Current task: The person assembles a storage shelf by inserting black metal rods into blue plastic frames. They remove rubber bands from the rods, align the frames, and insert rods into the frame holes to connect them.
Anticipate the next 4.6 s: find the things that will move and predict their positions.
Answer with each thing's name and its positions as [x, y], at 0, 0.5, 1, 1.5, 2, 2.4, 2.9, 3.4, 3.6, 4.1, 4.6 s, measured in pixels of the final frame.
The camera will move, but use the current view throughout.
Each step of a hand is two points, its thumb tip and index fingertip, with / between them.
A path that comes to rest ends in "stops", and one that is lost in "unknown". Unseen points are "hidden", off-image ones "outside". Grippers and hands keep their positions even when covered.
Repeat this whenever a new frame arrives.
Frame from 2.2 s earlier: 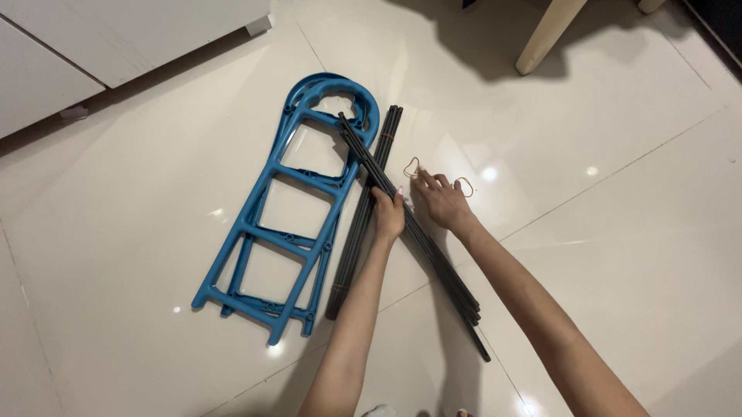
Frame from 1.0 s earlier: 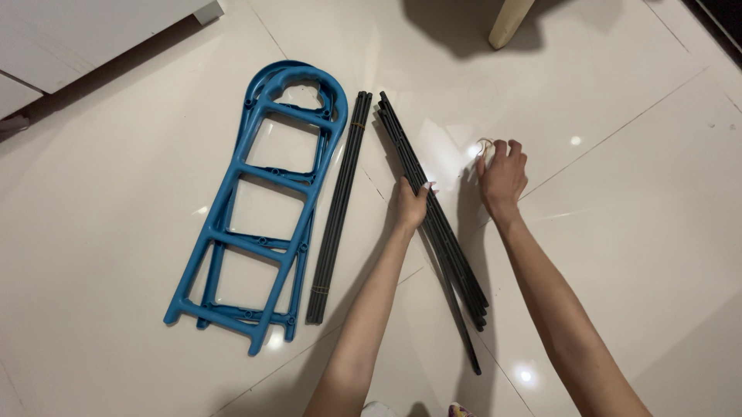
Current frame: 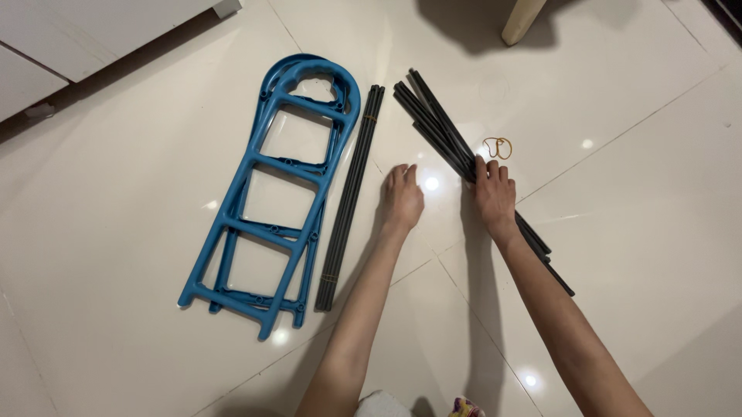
bundle of black rods: [479, 177] [483, 183] [489, 198] stops
bundle of black rods: [350, 198] [350, 198] [346, 206] [371, 155] [349, 210] [329, 249] [357, 229] [365, 247] [355, 246] [347, 228] [349, 225]
orange rubber band: [370, 118] [370, 118] [367, 126] [384, 29] [354, 156] hidden hidden hidden hidden hidden [369, 173]
left hand: [415, 186]/[411, 165] [363, 208]/[363, 177] [361, 220]/[342, 206] [370, 200]/[355, 178] [341, 248]/[333, 218] [324, 284]/[311, 251] [368, 275]/[342, 239] [381, 288]/[356, 265] [367, 295]/[329, 249] [331, 280]/[308, 277] [317, 248]/[295, 254]
right hand: [473, 185]/[481, 157] [475, 192]/[491, 168] [432, 202]/[440, 175] [373, 177]/[381, 135] [317, 244]/[324, 218] [322, 292]/[319, 233] [402, 248]/[342, 199] [377, 333]/[341, 251] [361, 319]/[333, 246] [340, 299]/[324, 199] [347, 290]/[323, 197]

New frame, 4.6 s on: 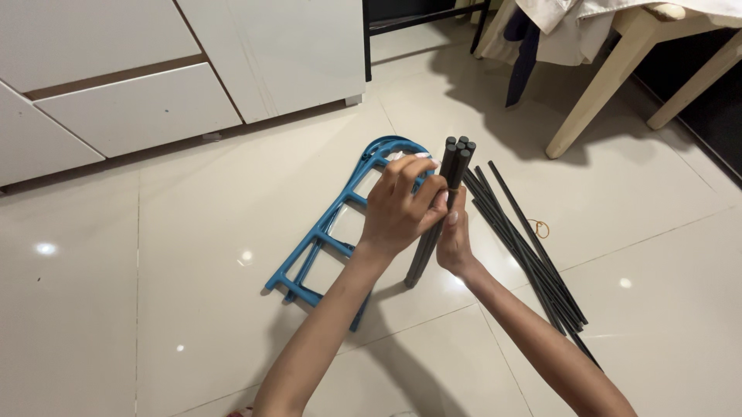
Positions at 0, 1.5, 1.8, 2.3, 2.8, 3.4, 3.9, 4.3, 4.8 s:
bundle of black rods: [438, 214] [438, 225] [434, 223] [407, 231] [423, 222] [427, 221] [417, 213] [463, 213] [485, 206]
orange rubber band: [453, 190] hidden [461, 157] [453, 93] [447, 142] [450, 140] [504, 193] [533, 251] [544, 237]
left hand: [442, 191]/[439, 182] [455, 164]/[462, 146] [451, 146]/[463, 138] [448, 110]/[460, 103] [442, 144]/[451, 158] [448, 150]/[461, 153] [428, 175]/[430, 161] [475, 224]/[465, 224] [494, 220]/[480, 225]
right hand: [455, 215]/[438, 181] [433, 199]/[449, 164] [429, 195]/[439, 163] [399, 223]/[395, 200] [420, 209]/[429, 166] [461, 150]/[446, 139] [508, 188]/[504, 188] [532, 249]/[532, 249] [543, 242]/[543, 241]

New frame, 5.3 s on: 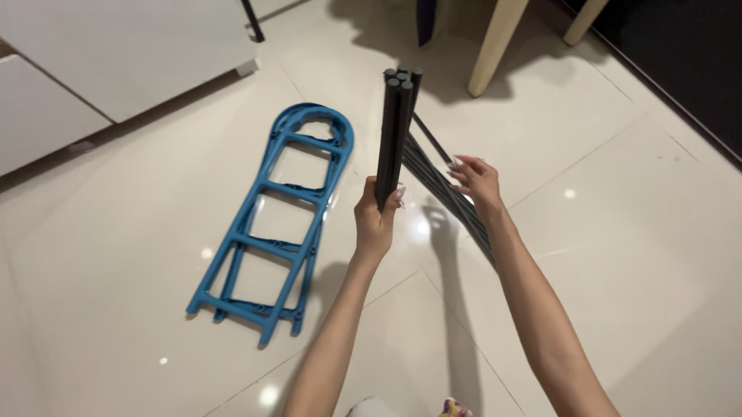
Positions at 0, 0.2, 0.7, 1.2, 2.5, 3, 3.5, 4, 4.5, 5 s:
bundle of black rods: [390, 174] [371, 174] [242, 186] [295, 196] [369, 182] [365, 186] [361, 186] [350, 194] [358, 204] [352, 206]
orange rubber band: hidden hidden hidden hidden [376, 153] [368, 156] [356, 162] [337, 161] [352, 169] [347, 165]
left hand: [402, 187]/[396, 188] [383, 193]/[378, 187] [257, 186]/[262, 172] [160, 202]/[70, 232] [377, 230]/[350, 181] [337, 188]/[332, 164] [342, 172]/[334, 157] [339, 151]/[326, 138] [348, 160]/[343, 135] [336, 148]/[330, 133]
right hand: [460, 162]/[456, 156] [410, 147]/[399, 143] [336, 247]/[327, 202] [386, 187]/[390, 173] [350, 175]/[358, 163] [351, 188]/[345, 165] [347, 187]/[344, 169] [332, 195]/[330, 164] [344, 188]/[339, 151] [338, 173]/[343, 146]

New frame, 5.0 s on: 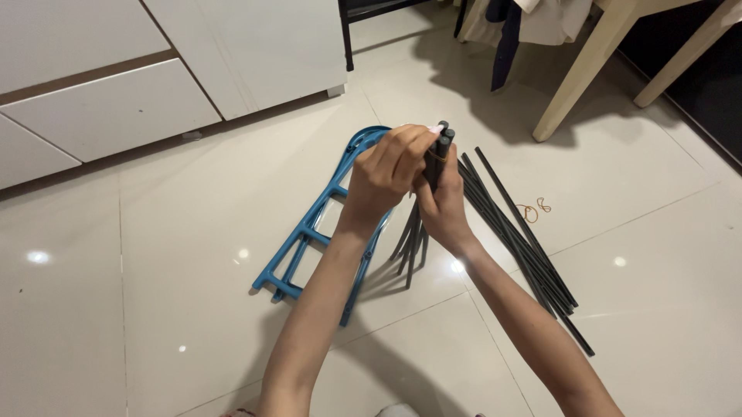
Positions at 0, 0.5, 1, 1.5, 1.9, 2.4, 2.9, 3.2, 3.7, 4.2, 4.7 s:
bundle of black rods: [428, 200] [427, 202] [426, 199] [424, 203] [408, 205] [402, 205] [441, 192] [471, 183] [473, 181] [444, 185] [411, 194]
orange rubber band: [438, 159] [436, 137] [433, 114] [465, 139] [442, 133] [458, 141] [478, 186] [532, 227] [535, 210] stops
left hand: [428, 146]/[431, 130] [436, 137]/[447, 114] [424, 116]/[432, 114] [448, 142]/[455, 138] [432, 139]/[434, 137] [432, 146]/[429, 126] [458, 193]/[455, 187] [487, 187]/[481, 182] [491, 185]/[479, 192] [464, 185]/[453, 188] [418, 199]/[411, 185]
right hand: [421, 170]/[429, 149] [417, 169]/[423, 137] [411, 175]/[420, 162] [418, 187]/[442, 137] [452, 155]/[457, 123] [467, 137]/[460, 131] [481, 178]/[481, 174] [534, 225]/[533, 223] [559, 208]/[562, 201] [487, 177]/[474, 173] [398, 195]/[395, 185]

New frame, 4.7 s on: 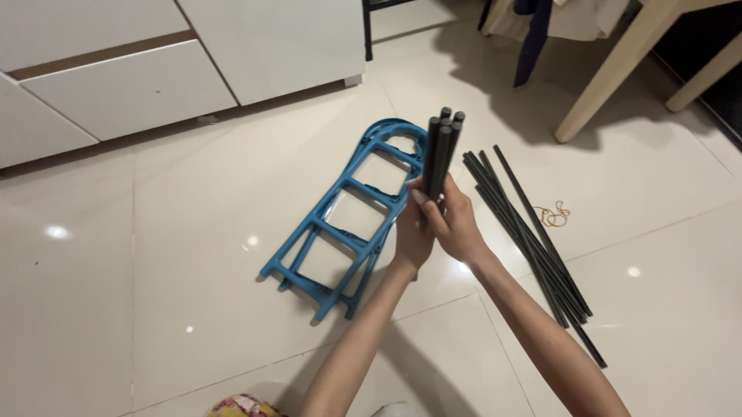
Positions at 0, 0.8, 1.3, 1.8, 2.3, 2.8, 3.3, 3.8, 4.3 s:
bundle of black rods: [431, 195] [426, 197] [440, 203] [486, 215] [513, 224] [514, 222] hidden hidden hidden
blue plastic ladder frame: [349, 215] [349, 215] [349, 215] [349, 215] [349, 215] [349, 215] [349, 215] [353, 213] [310, 212]
blue plastic ladder frame: [352, 218] [352, 218] [352, 218] [352, 218] [352, 218] [352, 218] [352, 218] [352, 218] [317, 221]
left hand: [438, 201]/[431, 186] [427, 210]/[429, 202] [443, 193]/[446, 193] [490, 223]/[479, 205] [511, 234]/[496, 213] [497, 240]/[499, 214] [462, 225]/[468, 202] [393, 229]/[386, 203] [337, 233]/[350, 209]
right hand: [418, 195]/[416, 185] [427, 216]/[429, 195] [443, 229]/[443, 235] [490, 231]/[496, 226] [517, 238]/[528, 228] [514, 244]/[528, 225] [501, 237]/[523, 215] [448, 231]/[461, 204] [435, 245]/[448, 221]

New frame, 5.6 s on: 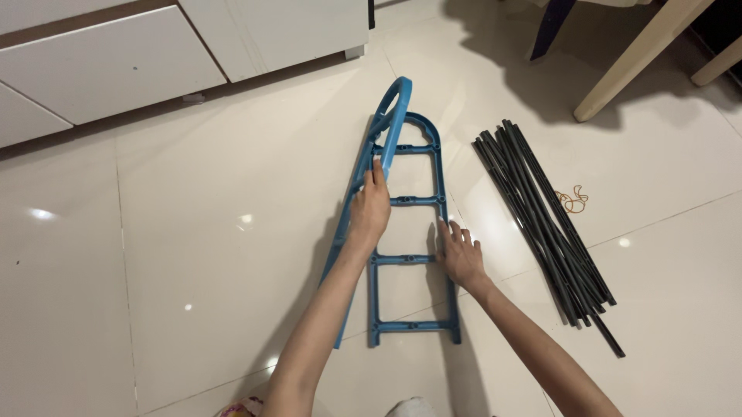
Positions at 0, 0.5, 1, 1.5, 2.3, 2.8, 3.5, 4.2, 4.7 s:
blue plastic ladder frame: [366, 208] [321, 206] [327, 231] [326, 236] [326, 236] [326, 236] [326, 236] [322, 237] [326, 215]
blue plastic ladder frame: [409, 229] [420, 227] [419, 227] [420, 226] [397, 203] [383, 197] [441, 220] stops
left hand: [378, 186]/[373, 158] [310, 181]/[316, 141] [299, 237]/[285, 209] [397, 228]/[374, 211] [381, 217]/[353, 198] [353, 198]/[344, 182] [413, 217]/[400, 199] [299, 244]/[277, 231] [299, 230]/[275, 206]
right hand: [438, 256]/[443, 220] [450, 249]/[451, 226] [451, 251]/[452, 228] [457, 249]/[454, 229] [434, 230]/[438, 204] [426, 233]/[437, 205] [455, 244]/[477, 225] [420, 287]/[426, 244] [403, 262]/[417, 226]

